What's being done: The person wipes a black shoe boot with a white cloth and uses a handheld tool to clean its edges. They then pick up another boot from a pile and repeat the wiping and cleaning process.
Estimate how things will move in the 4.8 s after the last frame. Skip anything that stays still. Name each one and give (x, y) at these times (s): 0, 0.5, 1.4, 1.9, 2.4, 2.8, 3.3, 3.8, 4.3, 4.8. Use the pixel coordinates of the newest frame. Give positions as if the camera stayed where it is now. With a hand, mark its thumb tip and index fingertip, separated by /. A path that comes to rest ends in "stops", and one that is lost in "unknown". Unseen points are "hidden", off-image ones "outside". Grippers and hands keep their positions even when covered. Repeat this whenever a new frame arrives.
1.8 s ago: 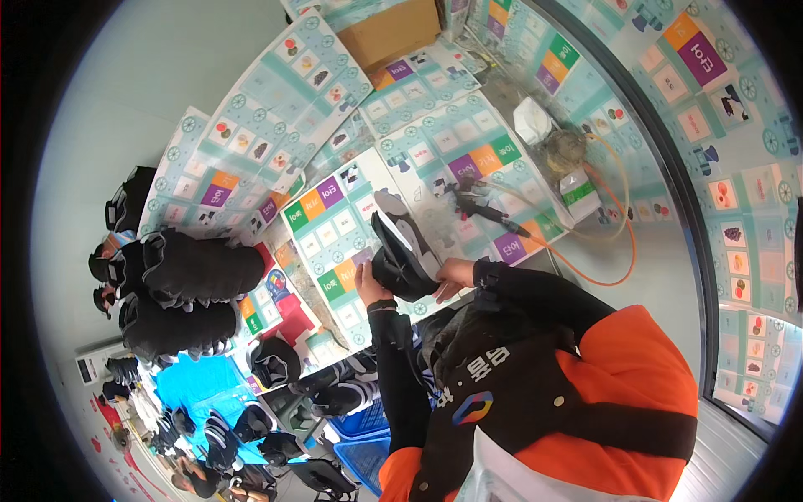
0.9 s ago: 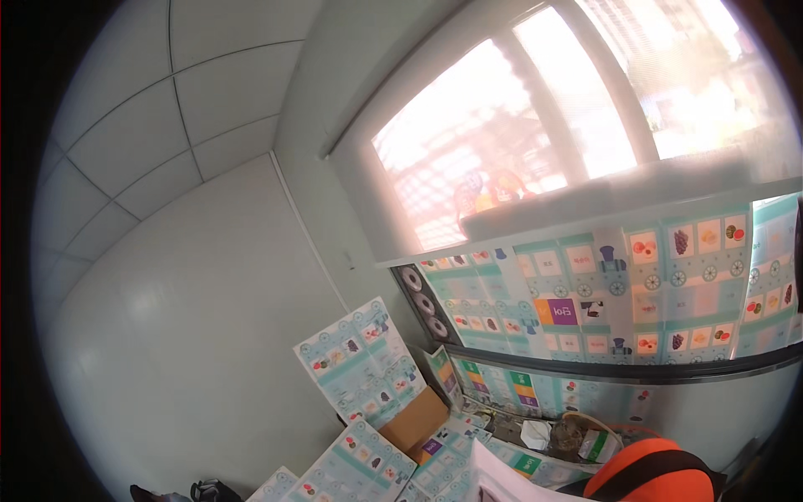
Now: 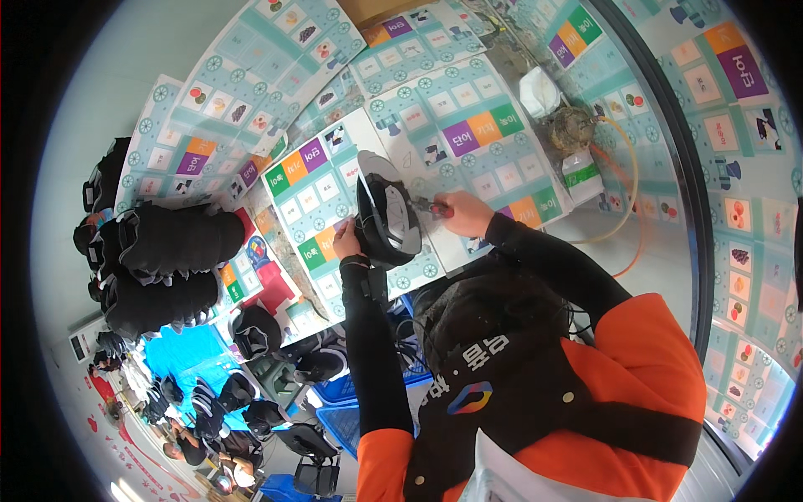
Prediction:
black boot upper with gray lining: (386, 220) (387, 214) (380, 217) (381, 213) (392, 213) (390, 224) (392, 229) (384, 225) (390, 236) (395, 236)
red-handled spray gun with hoses: (433, 207) (439, 216) (438, 224) (437, 221) (449, 229) (449, 231) (460, 223) (441, 215) (439, 222) (449, 219)
left hand: (346, 218)/(350, 217) (352, 215)/(351, 215) (347, 223)/(344, 221) (346, 222)/(349, 215) (350, 218)/(346, 217) (358, 224)/(358, 219) (362, 213)/(364, 204) (350, 210)/(352, 215) (352, 224)/(355, 229) (360, 237)/(356, 233)
right hand: (445, 217)/(440, 213) (451, 218)/(446, 214) (449, 226)/(446, 218) (451, 222)/(445, 217) (462, 234)/(454, 229) (464, 242)/(458, 239) (474, 234)/(466, 224) (456, 219)/(448, 215) (452, 225)/(448, 222) (458, 227)/(461, 227)

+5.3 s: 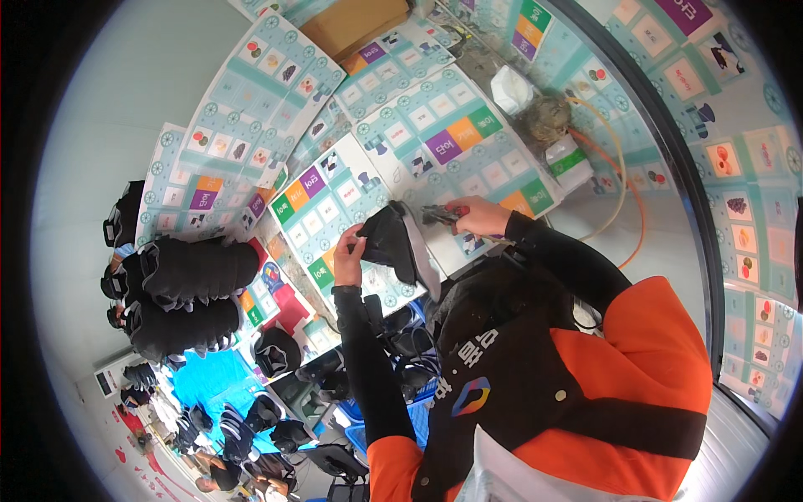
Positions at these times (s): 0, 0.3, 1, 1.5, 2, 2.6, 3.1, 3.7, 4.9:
black boot upper with gray lining: (397, 245) (395, 263) (401, 274) (402, 271) (397, 264) (385, 257) (356, 260) (376, 224) (358, 199)
red-handled spray gun with hoses: (443, 215) (434, 231) (435, 257) (437, 267) (444, 260) (452, 203) (452, 193) (440, 218) (438, 211)
left hand: (365, 243)/(358, 230) (365, 273)/(354, 267) (379, 288)/(365, 285) (381, 286)/(364, 284) (376, 279)/(360, 278) (373, 264)/(358, 262) (327, 270)/(318, 266) (400, 193)/(390, 194) (389, 192)/(382, 187)
right hand: (456, 231)/(443, 214) (450, 242)/(446, 238) (449, 260)/(443, 258) (454, 270)/(457, 271) (462, 264)/(460, 263) (465, 218)/(458, 211) (458, 214)/(451, 208) (459, 221)/(450, 220) (454, 215)/(447, 210)

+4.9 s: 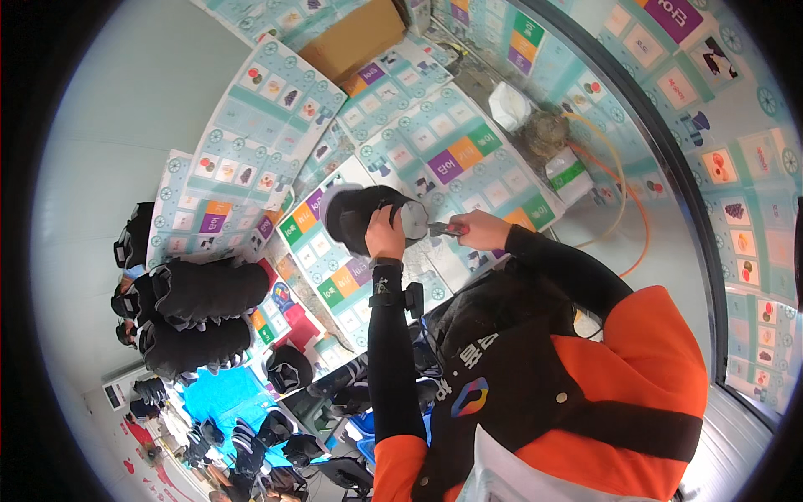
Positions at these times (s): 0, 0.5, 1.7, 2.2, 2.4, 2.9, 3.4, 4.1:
black boot upper with gray lining: (369, 217) (373, 219) (382, 247) (389, 249) (396, 255) (396, 266) (380, 249) (376, 233)
red-handled spray gun with hoses: (445, 230) (448, 218) (450, 238) (485, 198) (489, 207) (489, 207) (479, 198) (461, 224)
left hand: (398, 210)/(391, 205) (406, 213)/(399, 209) (413, 263)/(405, 257) (349, 281)/(346, 277) (353, 291)/(352, 281) (351, 301)/(341, 290) (347, 269)/(348, 265) (350, 255)/(349, 251)
right hand: (462, 233)/(454, 228) (462, 227)/(460, 224) (467, 249)/(465, 247) (479, 213)/(484, 192) (430, 239)/(431, 222) (425, 219)/(427, 222) (489, 208)/(487, 194) (460, 232)/(455, 221)

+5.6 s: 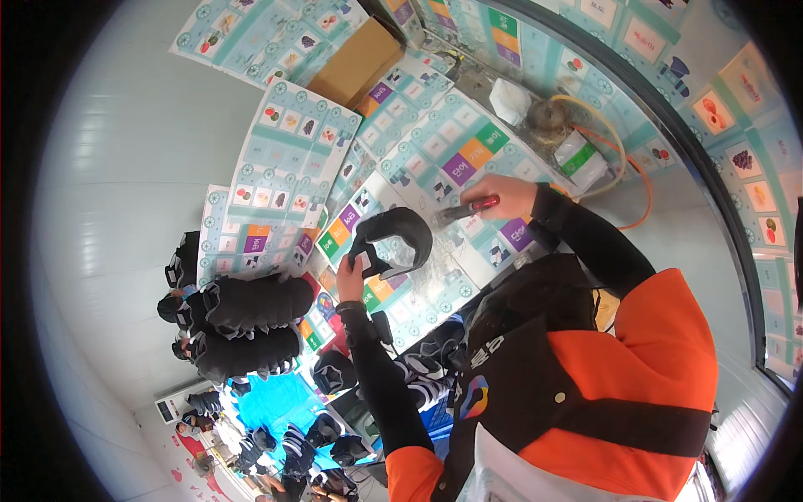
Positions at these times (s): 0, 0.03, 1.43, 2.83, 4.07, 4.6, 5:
black boot upper with gray lining: (394, 238) (396, 239) (426, 277) hidden hidden hidden hidden
red-handled spray gun with hoses: (464, 210) (465, 211) (488, 191) (484, 181) stops
black boot upper with gray lining: hidden hidden hidden hidden (385, 248) (366, 263) (419, 289)
black boot upper with gray lining: (334, 373) (334, 373) (334, 373) (330, 372) (317, 336) (333, 366) (333, 366)
left hand: (357, 257)/(358, 254) (359, 255)/(359, 252) (409, 306)/(398, 300) (338, 375)/(334, 376) (305, 360)/(304, 361) (402, 308)/(359, 296) (396, 288)/(383, 274)
right hand: (483, 219)/(469, 209) (483, 219)/(469, 211) (499, 200)/(501, 191) (493, 186)/(481, 176) (394, 229)/(395, 240) (382, 261)/(383, 265) (415, 253)/(411, 243)

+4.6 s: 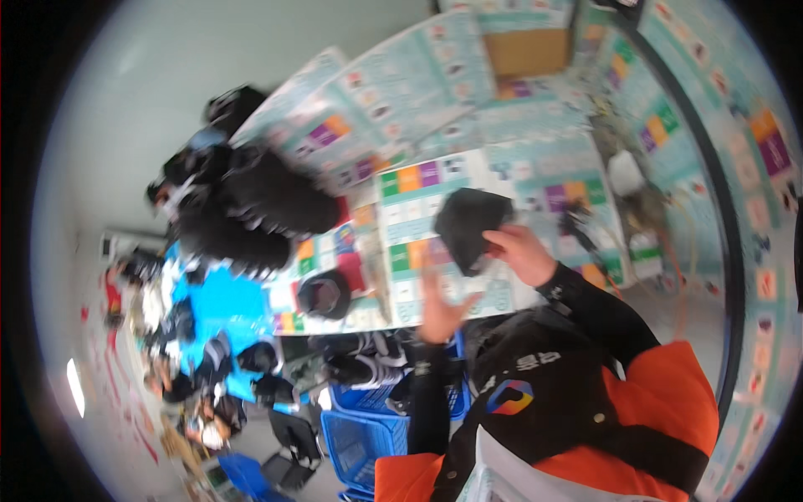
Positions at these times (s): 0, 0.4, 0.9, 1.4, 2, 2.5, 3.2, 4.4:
black boot upper with gray lining: (472, 227) (486, 280) (500, 279) (504, 279) (503, 281) (509, 274) (507, 279) (498, 241)
left hand: (466, 288)/(435, 252) (462, 266)/(460, 245) (479, 260)/(476, 256) (478, 259)/(473, 260) (482, 270)/(478, 266) (473, 256)/(471, 260) (487, 238)/(482, 237) (461, 242)/(460, 237)
right hand: (492, 236)/(486, 240) (509, 247)/(511, 236) (522, 241)/(525, 239) (526, 235)/(531, 235) (527, 236)/(533, 237) (526, 231)/(530, 233) (528, 244)/(506, 225) (518, 272)/(517, 285)

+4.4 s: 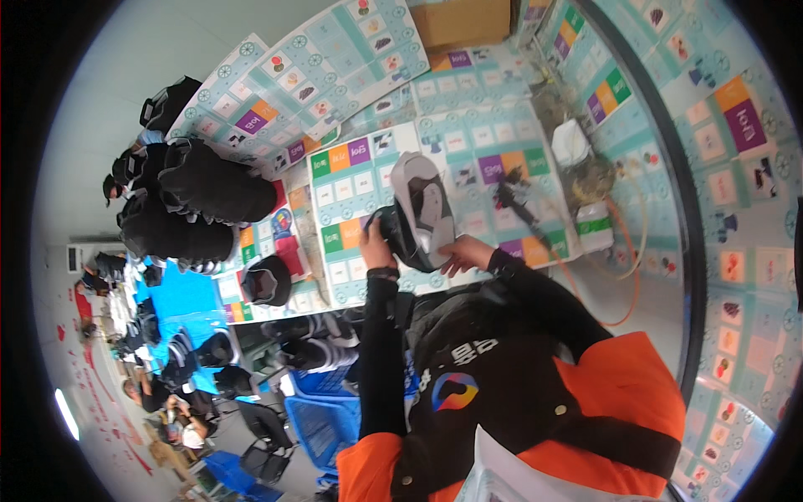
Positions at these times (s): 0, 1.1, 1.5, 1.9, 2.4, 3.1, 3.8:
red-handled spray gun with hoses: (511, 198) (468, 212) (462, 229) (465, 228) (470, 235) (455, 240) (482, 215)
black boot upper with gray lining: (417, 217) (402, 219) (405, 216) (410, 216) (411, 216) (408, 223) (412, 201)
left hand: (377, 223)/(377, 217) (370, 215)/(369, 209) (374, 212)/(372, 208) (375, 209)/(372, 207) (383, 203)/(376, 208) (385, 211)/(380, 215) (382, 202)/(387, 196)
right hand: (440, 249)/(441, 262) (475, 229)/(465, 217) (471, 239)/(466, 233) (475, 242)/(466, 231) (482, 247)/(474, 237) (466, 254)/(455, 244) (486, 228)/(480, 223)

